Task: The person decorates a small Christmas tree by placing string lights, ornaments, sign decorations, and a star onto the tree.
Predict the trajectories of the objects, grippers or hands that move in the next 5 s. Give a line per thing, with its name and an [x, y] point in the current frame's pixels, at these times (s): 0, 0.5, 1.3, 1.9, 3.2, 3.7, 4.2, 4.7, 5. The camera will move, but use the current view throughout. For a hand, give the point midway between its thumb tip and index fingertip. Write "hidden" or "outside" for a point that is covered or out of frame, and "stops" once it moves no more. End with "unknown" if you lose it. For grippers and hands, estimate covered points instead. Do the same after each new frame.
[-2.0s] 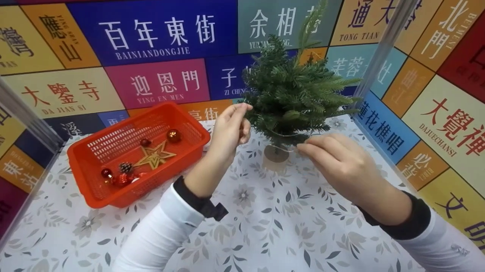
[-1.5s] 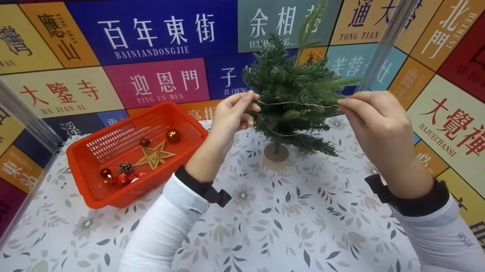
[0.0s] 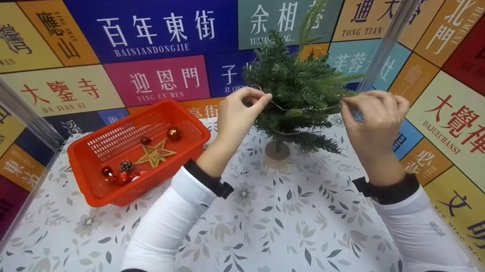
wire string lights: [303, 108] [301, 109] [291, 104] stops
red and white ball ornament: [136, 178] [136, 178] [136, 178] [136, 178] hidden hidden hidden [141, 149] [173, 152]
left hand: [273, 94] [272, 97] [235, 139] [212, 152] [152, 154] unknown
right hand: [350, 95] [348, 100] [375, 124] [341, 150] [331, 157] unknown

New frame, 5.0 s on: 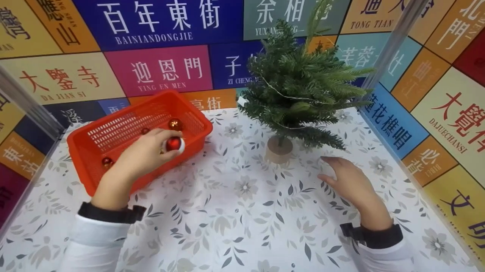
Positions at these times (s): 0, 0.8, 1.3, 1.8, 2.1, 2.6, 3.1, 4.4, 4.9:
red and white ball ornament: [175, 144] [257, 186] [268, 197] [263, 196] [296, 200] [283, 206] [275, 188] [271, 148] [270, 147]
left hand: [186, 141] [267, 184] [278, 196] [271, 198] [273, 194] [284, 188] [278, 168] [274, 120] [273, 118]
right hand: [325, 163] [291, 176] [286, 186] [294, 182] [292, 185] [285, 188] [280, 165] [287, 123] [288, 121]

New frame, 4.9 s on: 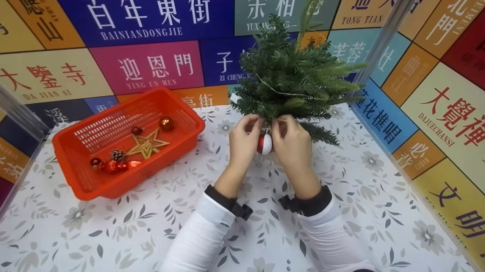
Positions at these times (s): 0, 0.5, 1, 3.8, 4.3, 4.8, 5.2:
long red finial ornament: [119, 166] [119, 166] [119, 166] hidden hidden hidden [116, 125]
left hand: [266, 115] [269, 120] [268, 126] unknown
right hand: [281, 117] [283, 122] [278, 131] [320, 158] stops

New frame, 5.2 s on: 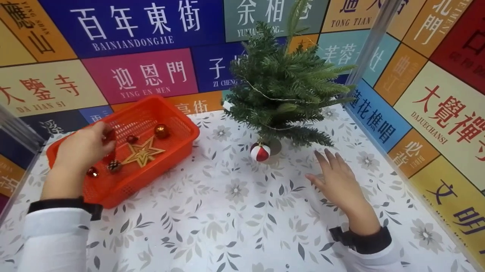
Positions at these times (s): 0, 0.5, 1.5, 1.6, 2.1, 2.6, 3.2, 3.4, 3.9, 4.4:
long red finial ornament: [108, 136] [128, 128] [232, 178] [237, 181] [238, 179] [237, 176] [261, 188] [269, 194] [311, 201] [294, 184]
left hand: [119, 136] [120, 121] [213, 170] [219, 172] [219, 171] [218, 172] [247, 191] [257, 199] [285, 183] [313, 159]
right hand: [315, 160] [316, 161] [271, 179] [269, 181] [276, 184] [290, 174] [300, 171] [300, 171] [305, 171] [314, 156]

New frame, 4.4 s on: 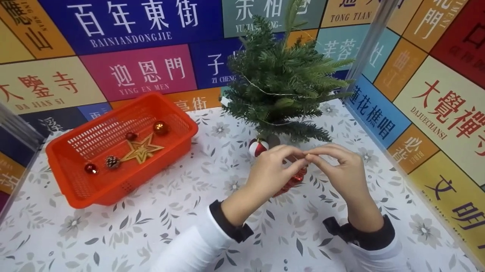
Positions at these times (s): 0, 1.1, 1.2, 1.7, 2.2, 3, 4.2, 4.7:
long red finial ornament: [293, 180] [294, 159] [295, 160] [299, 160] [295, 161] [308, 160] [316, 146] [313, 151]
left hand: [311, 154] [306, 124] [306, 123] [305, 121] [302, 122] [316, 116] [313, 106] [311, 113]
right hand: [312, 152] [315, 123] [315, 121] [314, 119] [312, 121] [326, 112] [323, 101] [328, 113]

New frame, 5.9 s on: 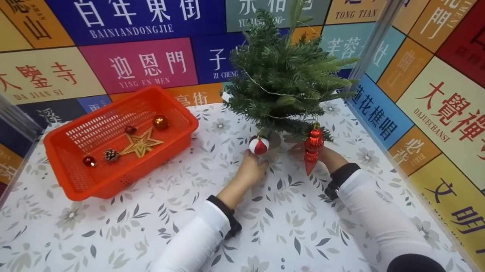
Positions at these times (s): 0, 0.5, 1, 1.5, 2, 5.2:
pine cone ornament: [111, 156] [111, 156] [111, 156] [111, 156] [111, 156] [120, 132]
left hand: [266, 150] [269, 149] [268, 154] [262, 155] [264, 154] [140, 131]

